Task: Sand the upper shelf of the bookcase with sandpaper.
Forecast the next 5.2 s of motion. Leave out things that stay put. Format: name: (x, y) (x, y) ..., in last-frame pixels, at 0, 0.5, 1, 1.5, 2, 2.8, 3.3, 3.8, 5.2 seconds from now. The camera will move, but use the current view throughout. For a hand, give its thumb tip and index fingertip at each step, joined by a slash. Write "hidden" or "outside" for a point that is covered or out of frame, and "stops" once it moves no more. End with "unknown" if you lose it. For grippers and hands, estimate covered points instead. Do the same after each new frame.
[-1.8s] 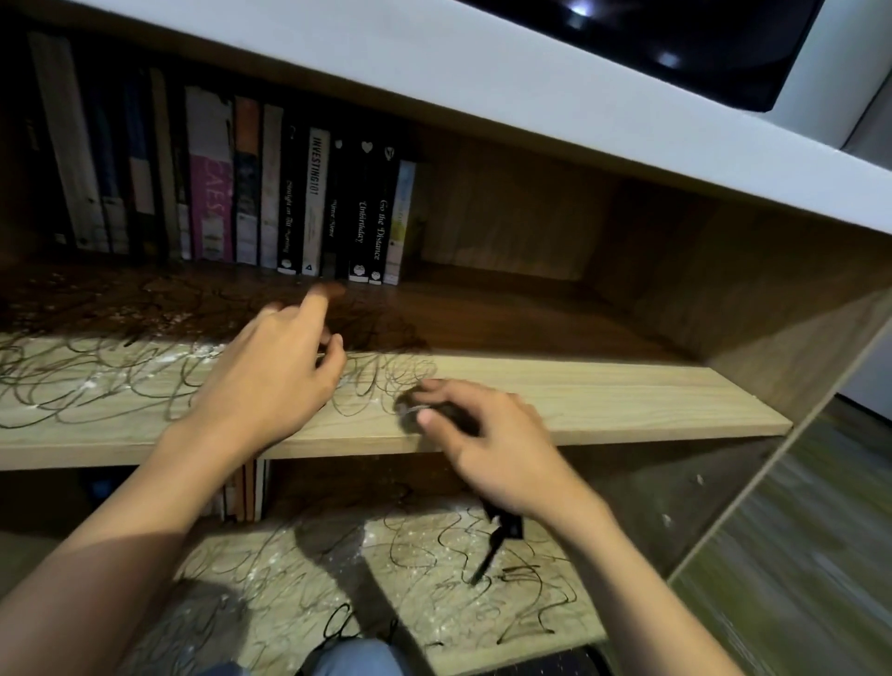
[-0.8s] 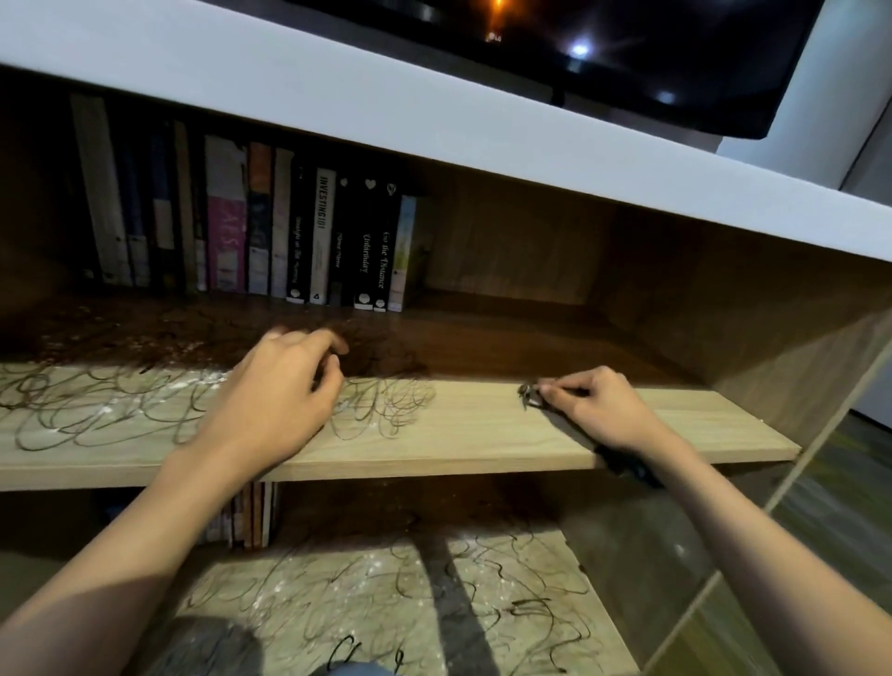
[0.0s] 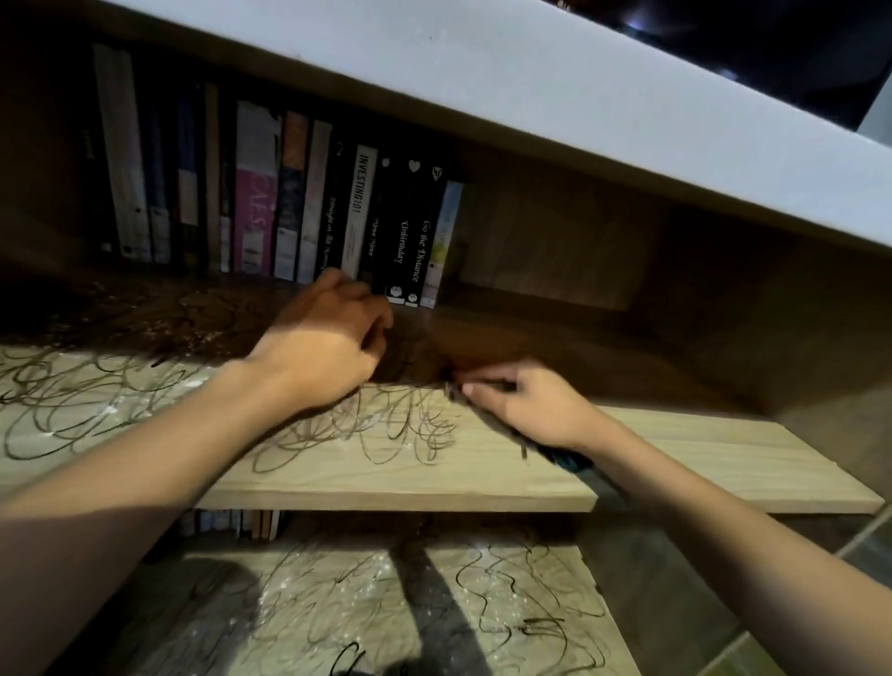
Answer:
worn dark gray sandpaper: (477, 387) (487, 333) (423, 324) (461, 336) (471, 331) (458, 379) (449, 397) (446, 400) (473, 383)
left hand: (381, 328)/(389, 318) (346, 295)/(358, 290) (343, 294)/(356, 287) (350, 297)/(363, 293) (355, 295)/(367, 291) (354, 303)/(366, 301) (350, 307)/(359, 304) (349, 311)/(358, 309) (358, 314)/(372, 314)
right hand: (469, 387)/(452, 382) (479, 331)/(468, 331) (424, 329)/(409, 322) (463, 334)/(447, 323) (470, 340)/(454, 326) (447, 384)/(431, 373) (442, 391)/(421, 385) (433, 395)/(411, 388) (463, 383)/(455, 383)

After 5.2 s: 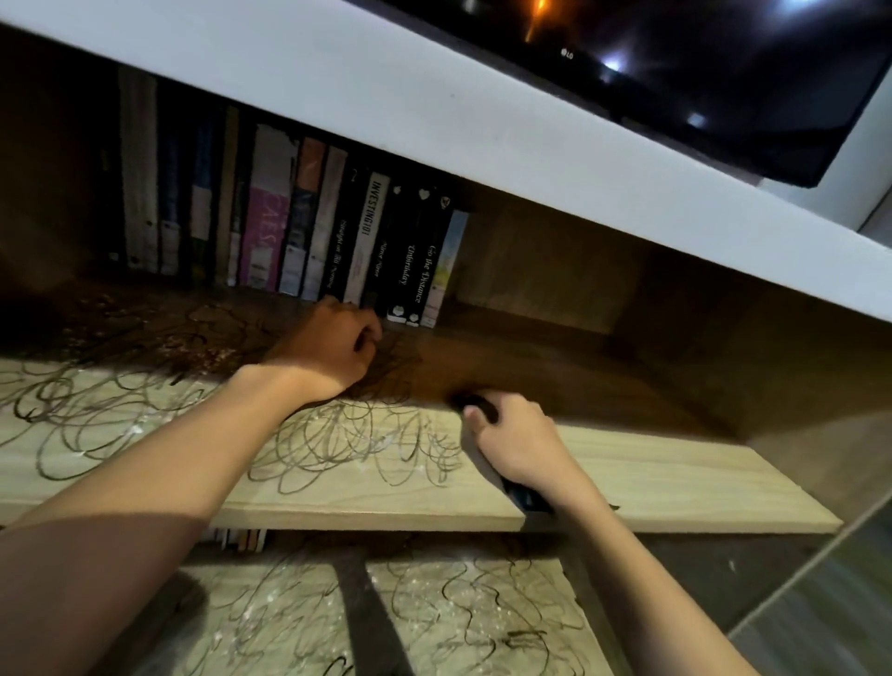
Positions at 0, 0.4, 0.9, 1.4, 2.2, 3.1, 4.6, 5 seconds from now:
worn dark gray sandpaper: (477, 406) (536, 429) (561, 461) (531, 491) (481, 499) (576, 418) (405, 324) (371, 327)
left hand: (368, 335)/(381, 334) (375, 335)/(389, 337) (376, 338)/(390, 337) (375, 341)/(388, 340) (382, 341)/(395, 342) (390, 349)/(400, 347) (350, 327)/(368, 309) (351, 323)/(368, 294)
right hand: (468, 405)/(459, 404) (534, 427)/(523, 413) (551, 454)/(545, 438) (529, 488)/(500, 464) (506, 480)/(481, 490) (551, 413)/(547, 420) (396, 324)/(398, 315) (376, 330)/(365, 324)

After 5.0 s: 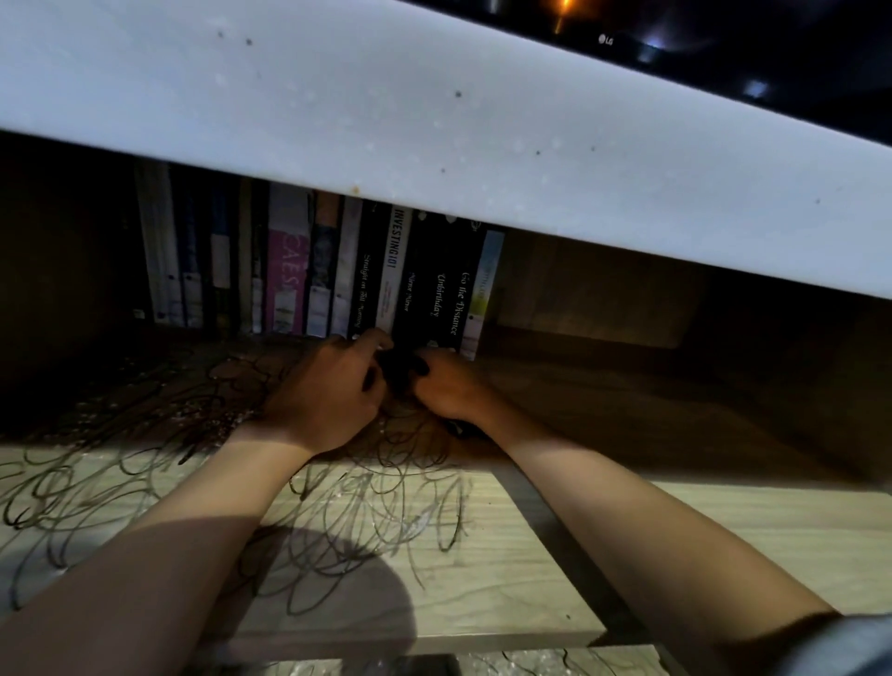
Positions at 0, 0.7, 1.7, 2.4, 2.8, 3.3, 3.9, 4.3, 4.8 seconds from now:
worn dark gray sandpaper: (404, 368) (470, 368) (461, 384) (476, 429) (443, 450) (433, 440) (464, 436) (449, 447) (458, 467)
left hand: (380, 370)/(397, 336) (374, 359)/(380, 304) (378, 369)/(390, 328) (376, 371)/(386, 335) (378, 377)/(390, 339) (380, 376)/(396, 344) stops
right hand: (409, 373)/(398, 365) (466, 376)/(456, 360) (460, 389)/(437, 376) (488, 432)/(450, 423) (456, 453)/(418, 442) (454, 444)/(418, 429) (474, 423)/(451, 420) (452, 449)/(429, 441) (465, 465)/(433, 456)

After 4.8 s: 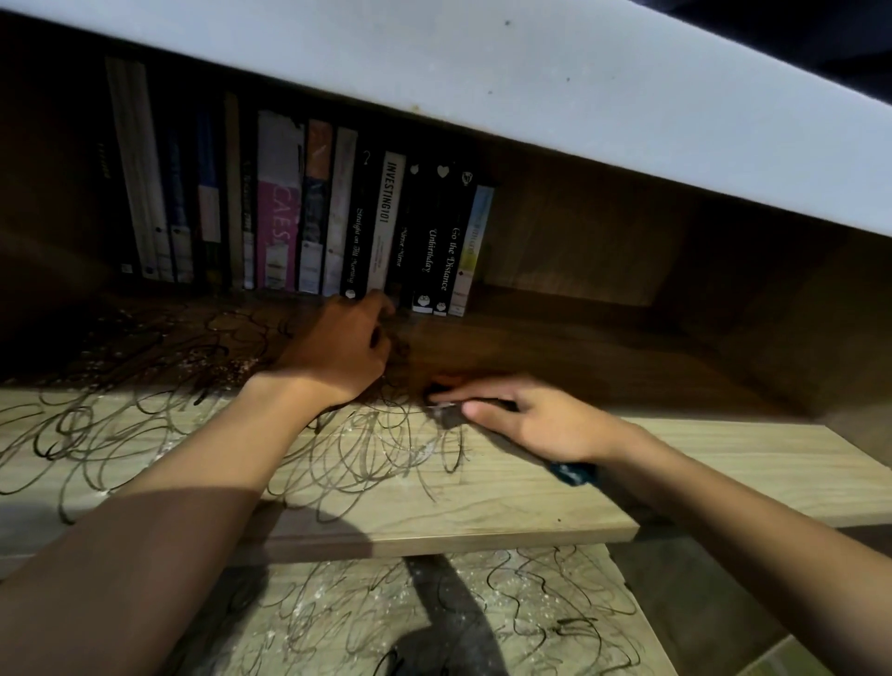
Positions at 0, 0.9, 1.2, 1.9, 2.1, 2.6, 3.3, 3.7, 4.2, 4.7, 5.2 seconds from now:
worn dark gray sandpaper: (457, 404) (482, 397) (527, 415) (501, 434) (398, 520) (585, 460) (422, 468) (464, 439) (403, 520) (414, 527) (415, 536)
right hand: (463, 402)/(433, 396) (471, 403)/(449, 390) (534, 412)/(508, 399) (493, 439)/(463, 413) (419, 507)/(390, 488) (588, 451)/(571, 446) (431, 471)/(389, 457) (470, 445)/(423, 437) (441, 528)/(372, 534) (456, 519)/(387, 518) (455, 547)/(377, 546)

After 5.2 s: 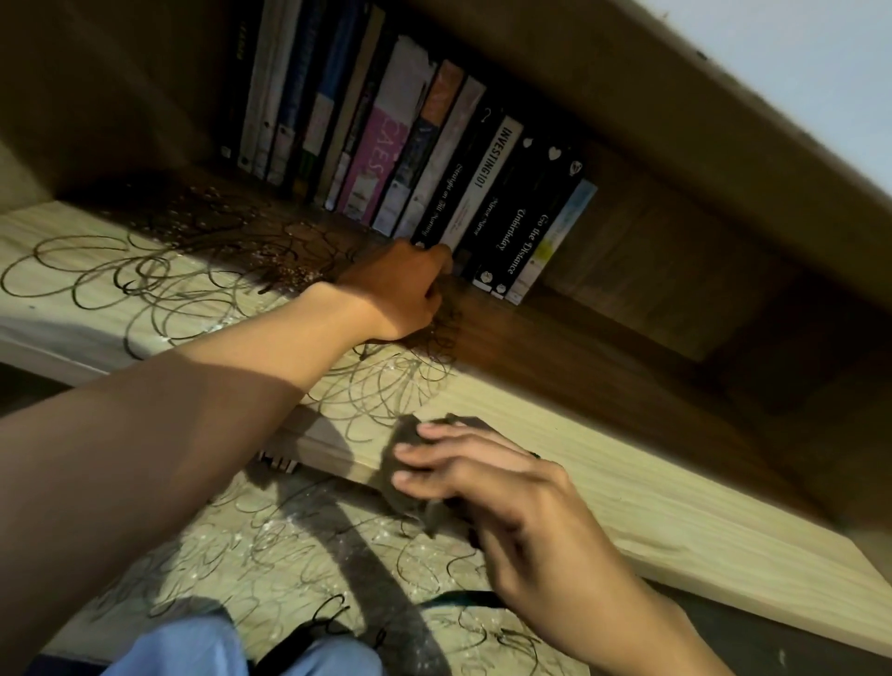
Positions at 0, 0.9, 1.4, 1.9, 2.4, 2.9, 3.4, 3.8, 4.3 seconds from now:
worn dark gray sandpaper: (429, 485) (544, 367) (548, 353) (487, 311) (474, 299) (472, 297) (437, 283) (433, 282) (408, 238)
left hand: (438, 283)/(452, 259) (180, 202)/(179, 254) (103, 165)/(99, 225) (162, 232)/(180, 234) (157, 208)/(139, 229) (164, 208)/(161, 212) (157, 206)/(149, 201) (163, 197)/(171, 196) (165, 194)/(181, 170)
right hand: (463, 510)/(393, 480) (550, 370)/(525, 354) (559, 353)/(534, 338) (494, 309)/(473, 293) (483, 304)/(463, 284) (473, 299)/(451, 281) (443, 287)/(419, 268) (442, 282)/(417, 265) (410, 236)/(387, 219)

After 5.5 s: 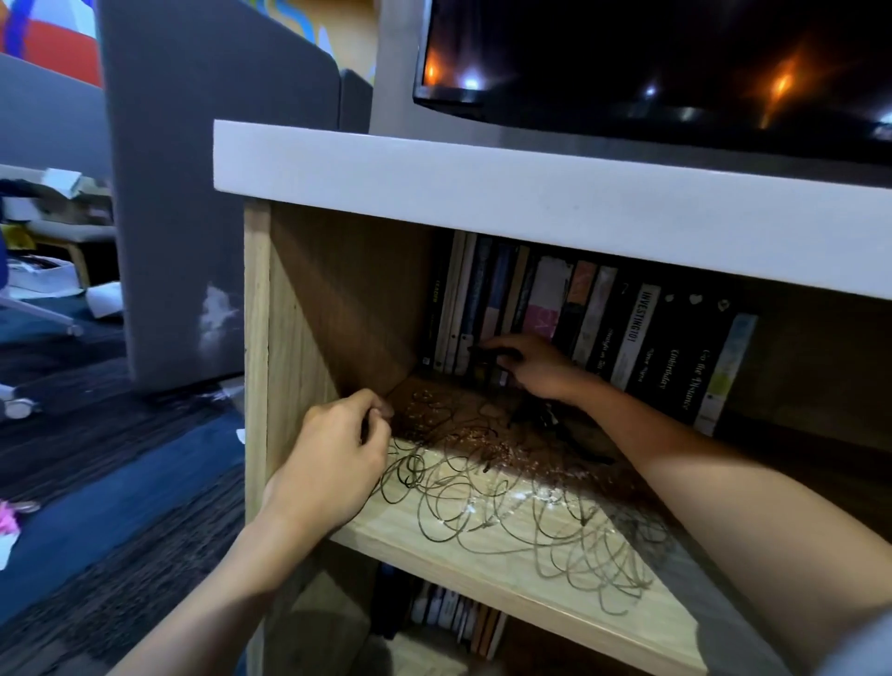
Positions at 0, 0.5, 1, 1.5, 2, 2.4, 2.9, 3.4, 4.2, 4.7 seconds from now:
worn dark gray sandpaper: (495, 357) (419, 396) (594, 362) (535, 464) (624, 452) (554, 517) (553, 523) (544, 495) (517, 672) (498, 611)
left hand: (380, 408)/(397, 413) (377, 406)/(396, 412) (378, 413)/(397, 417) (379, 414)/(398, 420) (378, 416)/(397, 427) stops
right hand: (497, 361)/(474, 350) (432, 396)/(403, 390) (591, 358)/(569, 345) (546, 464)/(520, 446) (621, 454)/(590, 442) (580, 493)/(539, 481) (580, 522)/(533, 507) (569, 499)/(525, 483) outside/(502, 659) (527, 636)/(470, 586)

